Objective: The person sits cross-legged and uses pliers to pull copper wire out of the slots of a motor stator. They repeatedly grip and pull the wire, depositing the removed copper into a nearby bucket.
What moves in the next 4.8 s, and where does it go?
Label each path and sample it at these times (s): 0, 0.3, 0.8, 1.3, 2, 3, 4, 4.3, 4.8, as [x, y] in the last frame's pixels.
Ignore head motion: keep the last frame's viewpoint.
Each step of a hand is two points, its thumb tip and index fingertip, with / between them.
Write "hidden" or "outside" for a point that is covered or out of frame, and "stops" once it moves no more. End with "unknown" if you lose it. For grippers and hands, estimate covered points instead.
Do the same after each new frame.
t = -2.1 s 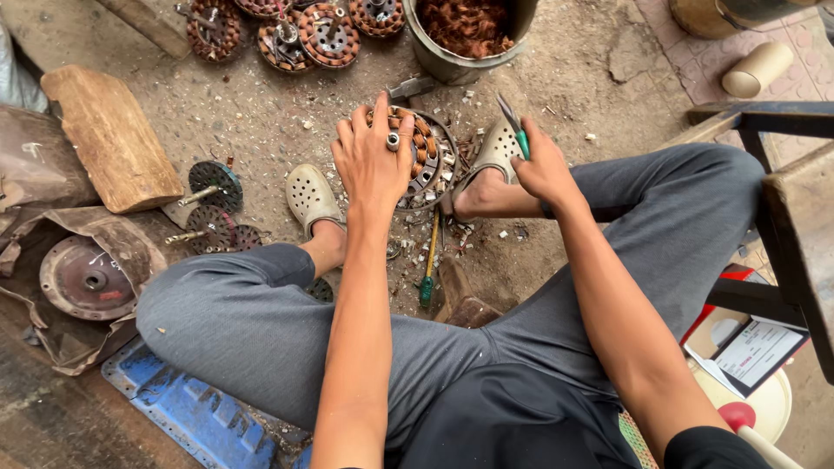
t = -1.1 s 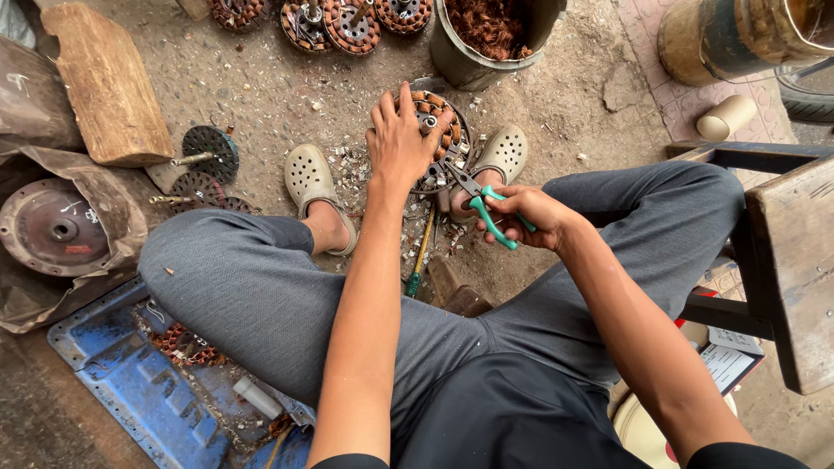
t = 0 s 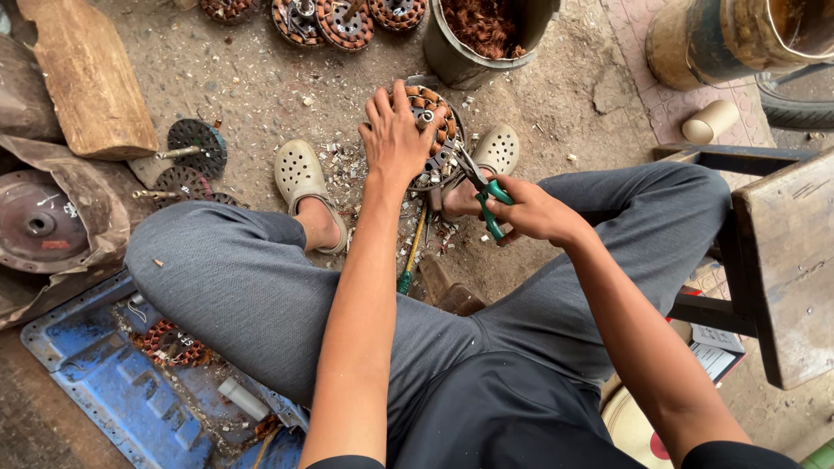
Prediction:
green-handled pliers: [485, 189] [476, 184] [480, 180] [480, 175] [473, 184] [460, 219] [502, 215] [484, 222] [466, 219]
left hand: [445, 110]/[396, 83] [444, 110]/[397, 81] [443, 110]/[396, 81] [446, 108]/[395, 82] [452, 127]/[414, 81] [455, 122]/[411, 84] [450, 127]/[435, 65] [451, 127]/[415, 76] [455, 124]/[419, 85]
right hand: [487, 202]/[479, 194] [480, 189]/[473, 197] [475, 186]/[486, 203] [474, 195]/[476, 177] [481, 216]/[463, 163] [472, 244]/[453, 188] [485, 246]/[499, 202] [490, 253]/[473, 226] [476, 241]/[463, 204]

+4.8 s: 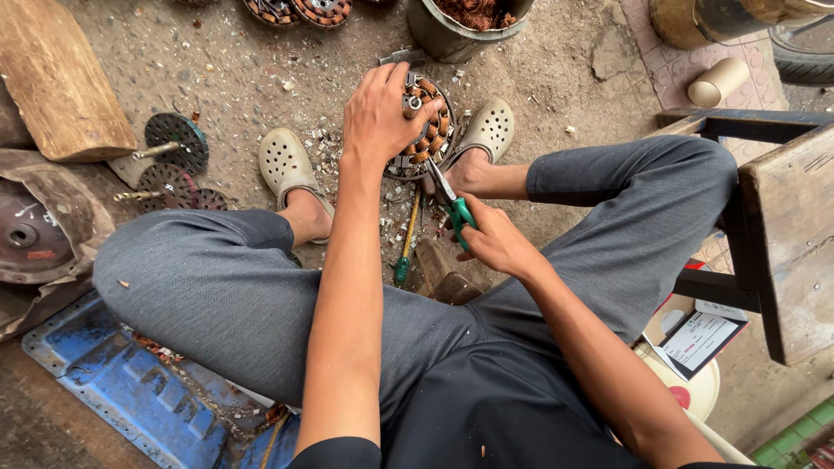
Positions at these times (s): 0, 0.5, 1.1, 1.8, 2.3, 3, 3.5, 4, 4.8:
green-handled pliers: [457, 206] [456, 188] [456, 189] [458, 176] [452, 193] [461, 185] [466, 176] [466, 177] [473, 159]
left hand: [442, 105]/[402, 64] [432, 93]/[390, 73] [430, 86]/[387, 66] [430, 86]/[390, 65] [419, 81]/[385, 63] [419, 85]/[383, 66] [423, 86]/[386, 63] stops
right hand: [467, 229]/[454, 190] [474, 213]/[472, 192] [452, 198]/[453, 211] [487, 206]/[450, 197] [457, 227]/[463, 197] [475, 223]/[464, 185] [490, 205]/[447, 197] [481, 211]/[480, 187] [481, 176]/[486, 154]

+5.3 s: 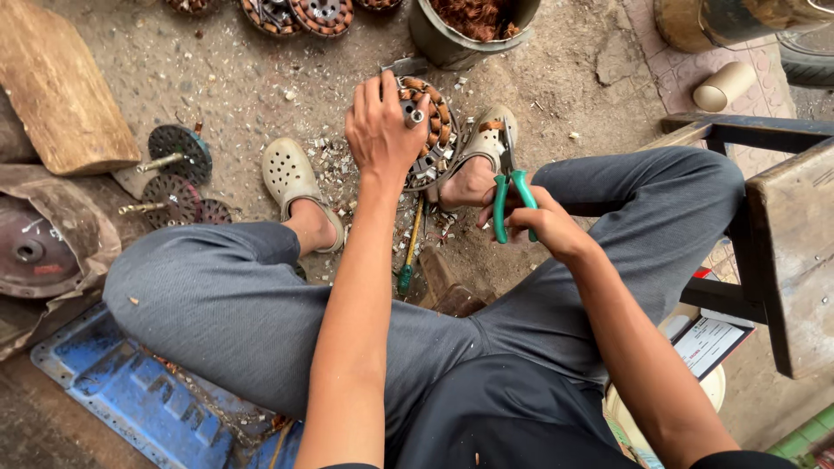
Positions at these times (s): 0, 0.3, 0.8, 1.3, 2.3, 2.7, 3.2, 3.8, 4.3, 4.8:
green-handled pliers: [509, 176] [545, 118] [526, 69] [472, 209] [461, 201] [461, 199] [464, 197] [492, 241] [481, 229] [481, 214]
small copper wire coil: [491, 126] [537, 57] hidden hidden hidden hidden hidden hidden hidden hidden
left hand: [425, 94]/[384, 71] [427, 96]/[387, 71] [423, 95]/[385, 68] [428, 94]/[387, 70] [430, 96]/[389, 72] [430, 95]/[389, 70] [430, 94]/[390, 71] [431, 90]/[391, 71] [444, 106]/[418, 76] [448, 115]/[410, 79]
right hand: [512, 219]/[487, 194] [537, 167]/[522, 118] [529, 100]/[537, 49] [474, 238]/[461, 192] [472, 212]/[453, 200] [471, 211]/[452, 197] [467, 208]/[456, 201] [502, 269]/[486, 234] [486, 261]/[468, 222] [477, 241]/[468, 203]

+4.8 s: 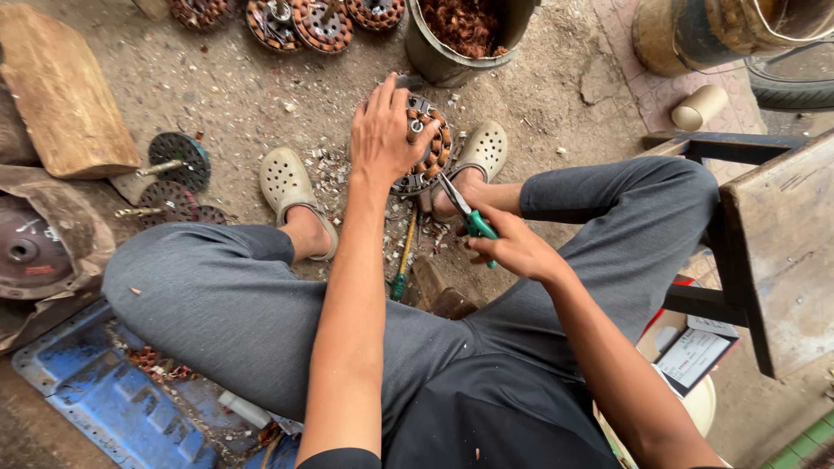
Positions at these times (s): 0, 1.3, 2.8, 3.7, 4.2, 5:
green-handled pliers: [472, 216] [472, 227] [458, 214] [459, 228] [467, 230] [460, 241]
left hand: [438, 124]/[402, 92] [432, 117]/[403, 89] [430, 118]/[403, 90] [432, 119]/[404, 90] [433, 120]/[403, 90] [415, 90]/[401, 91]
right hand: [469, 243]/[459, 207] [461, 236]/[455, 242] [461, 218]/[436, 225] [460, 230]/[438, 244] [460, 245]/[456, 244] [457, 260]/[449, 252]

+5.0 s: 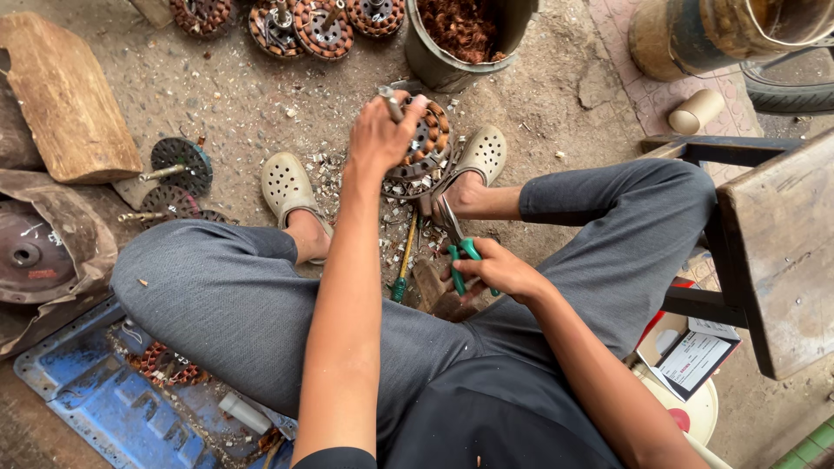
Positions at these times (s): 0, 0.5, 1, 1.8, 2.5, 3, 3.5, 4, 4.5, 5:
green-handled pliers: [460, 244] [467, 231] [480, 221] [473, 198] [459, 192] [452, 242] [527, 59] [471, 211] [449, 216] [451, 218]
small copper wire coil: hidden hidden hidden [435, 170] [431, 165] [437, 212] outside hidden hidden hidden
left hand: [416, 96]/[401, 98] [403, 95]/[403, 104] [436, 123]/[419, 75] [436, 124]/[408, 90] stops
right hand: [457, 262]/[449, 255] [461, 246]/[451, 237] [475, 236]/[464, 226] [484, 208]/[489, 201] [453, 198]/[452, 178] [449, 258]/[444, 245] [539, 98]/[542, 53] [477, 219]/[458, 213] [456, 219]/[437, 223] [454, 218]/[438, 225]

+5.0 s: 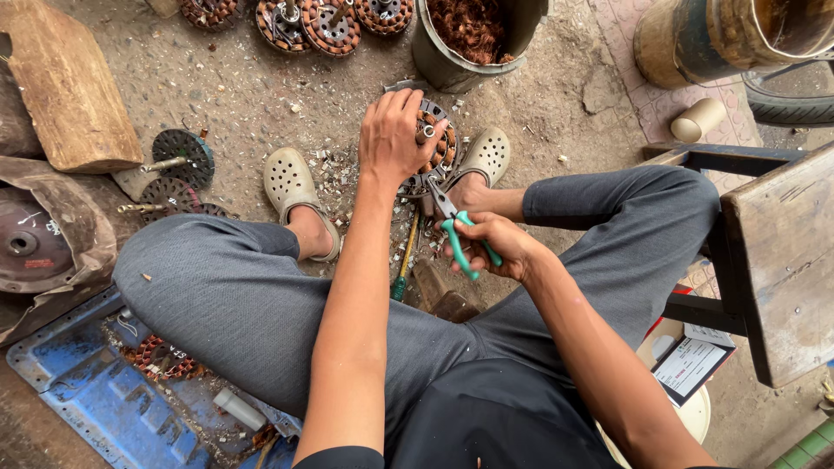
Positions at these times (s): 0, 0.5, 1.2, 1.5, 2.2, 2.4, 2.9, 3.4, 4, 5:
green-handled pliers: [455, 220] [468, 219] [470, 216] [472, 213] [477, 200] [478, 192] [471, 202] [459, 215] [447, 198] [459, 204]
right hand: [458, 221]/[441, 227] [464, 226]/[458, 228] [468, 223]/[467, 233] [471, 218]/[468, 228] [482, 202]/[482, 211] [480, 194]/[483, 205] [470, 229]/[456, 182] [459, 247]/[438, 194] [458, 228]/[438, 186] [463, 240]/[439, 187]

